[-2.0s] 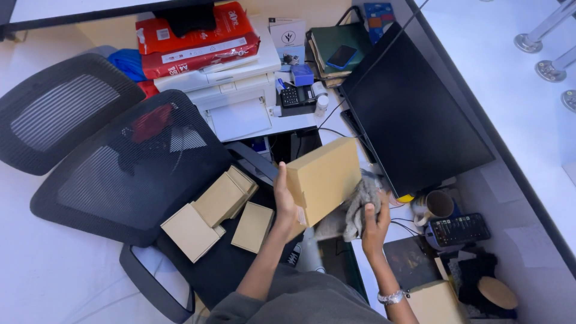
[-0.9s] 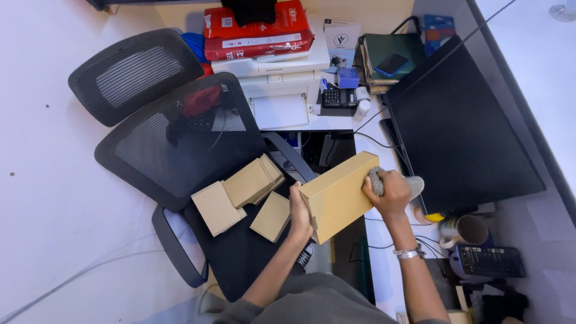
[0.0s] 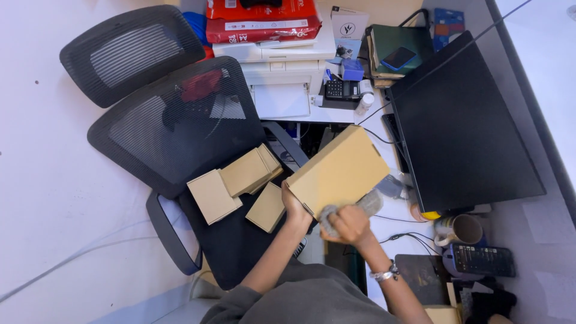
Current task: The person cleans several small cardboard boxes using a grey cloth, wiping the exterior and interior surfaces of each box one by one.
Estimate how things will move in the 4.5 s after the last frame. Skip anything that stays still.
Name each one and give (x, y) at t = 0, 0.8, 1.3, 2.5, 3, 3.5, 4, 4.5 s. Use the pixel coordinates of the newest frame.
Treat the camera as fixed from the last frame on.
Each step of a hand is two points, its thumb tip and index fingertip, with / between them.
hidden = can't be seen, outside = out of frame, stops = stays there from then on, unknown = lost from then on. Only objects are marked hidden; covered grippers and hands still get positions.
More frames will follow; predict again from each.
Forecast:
brown cardboard box with hinged lid: (338, 173) (333, 180) (323, 170) (335, 187) (340, 199) (317, 178) (313, 173) (310, 175)
grey cloth: (335, 218) (389, 164) (344, 202) (385, 193) (396, 186) (371, 189) (381, 180) (393, 176)
left hand: (290, 178)/(303, 174) (274, 175)/(290, 171) (252, 190)/(268, 185) (318, 200)/(317, 198) (310, 177)/(310, 200) (325, 186)/(323, 212) (319, 190)/(319, 216) (323, 206)/(320, 228)
right hand: (321, 227)/(331, 217) (395, 156)/(396, 157) (336, 203)/(345, 202) (400, 171)/(393, 175) (416, 172)/(407, 182) (348, 188)/(356, 196) (359, 180)/(363, 190) (379, 171)/(382, 185)

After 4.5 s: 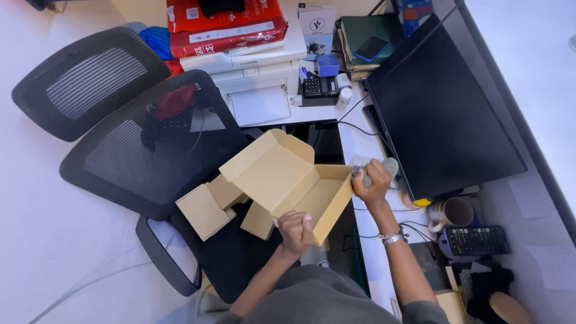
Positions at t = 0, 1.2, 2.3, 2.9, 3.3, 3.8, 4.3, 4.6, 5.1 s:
brown cardboard box with hinged lid: (290, 184) (316, 176) (306, 182) (296, 176) (299, 172) (295, 173) (293, 174) (301, 176) (288, 168)
grey cloth: (373, 173) (380, 212) (365, 198) (323, 204) (320, 209) (313, 223) (306, 230) (309, 231) (301, 227)
left hand: (306, 214)/(306, 237) (314, 243)/(308, 245) (279, 185)/(285, 187) (263, 186)/(258, 191) (263, 185)/(260, 188) (252, 179)/(253, 182) (248, 186)/(247, 181) (255, 173)/(252, 175) (242, 180)/(239, 183)
right hand: (359, 169)/(364, 183) (346, 176)/(364, 175) (370, 182)/(372, 173) (303, 218)/(302, 205) (295, 219)/(295, 202) (292, 257)/(297, 229) (284, 251)/(293, 234) (283, 245)/(277, 214) (268, 252)/(278, 210)

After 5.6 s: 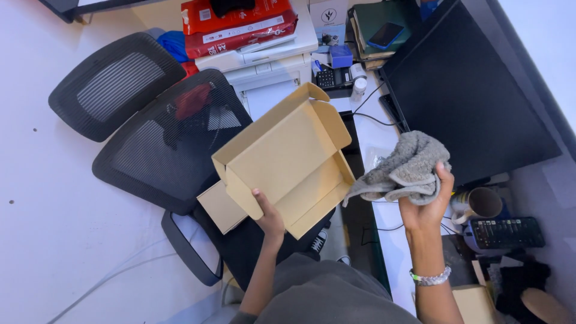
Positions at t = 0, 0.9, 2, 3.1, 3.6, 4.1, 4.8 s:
brown cardboard box with hinged lid: (288, 167) (313, 192) (312, 211) (261, 226) (246, 220) (255, 220) (282, 177)
grey cloth: (407, 169) (376, 202) (395, 213) (330, 225) (286, 271) (287, 268) (318, 246)
left hand: (255, 185)/(243, 183) (271, 194)/(259, 190) (272, 212)/(261, 206) (223, 231)/(236, 230) (214, 251)/(209, 248) (233, 247)/(228, 243) (247, 193)/(258, 199)
right hand: (439, 162)/(426, 146) (369, 180)/(368, 180) (400, 188)/(386, 190) (321, 223)/(333, 227) (312, 233)/(293, 227) (298, 235)/(299, 225) (308, 215)/(327, 203)

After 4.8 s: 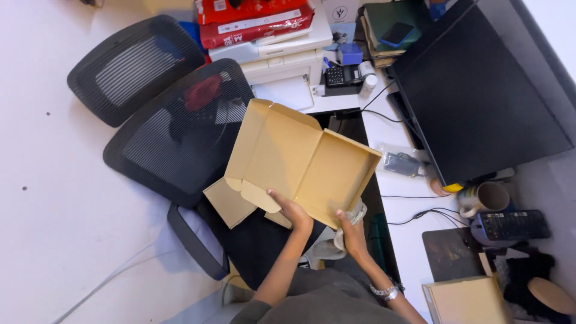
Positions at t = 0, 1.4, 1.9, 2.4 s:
brown cardboard box with hinged lid: (303, 167) (375, 201) (366, 208) (338, 184)
grey cloth: (340, 236) (371, 165) (368, 162) (382, 170)
left hand: (271, 182)/(277, 190) (326, 187)/(327, 185) (319, 184)/(315, 192) (287, 175)/(290, 177)
right hand: (331, 204)/(346, 193) (356, 187)/(356, 160) (353, 185)/(353, 162) (375, 191)/(376, 175)

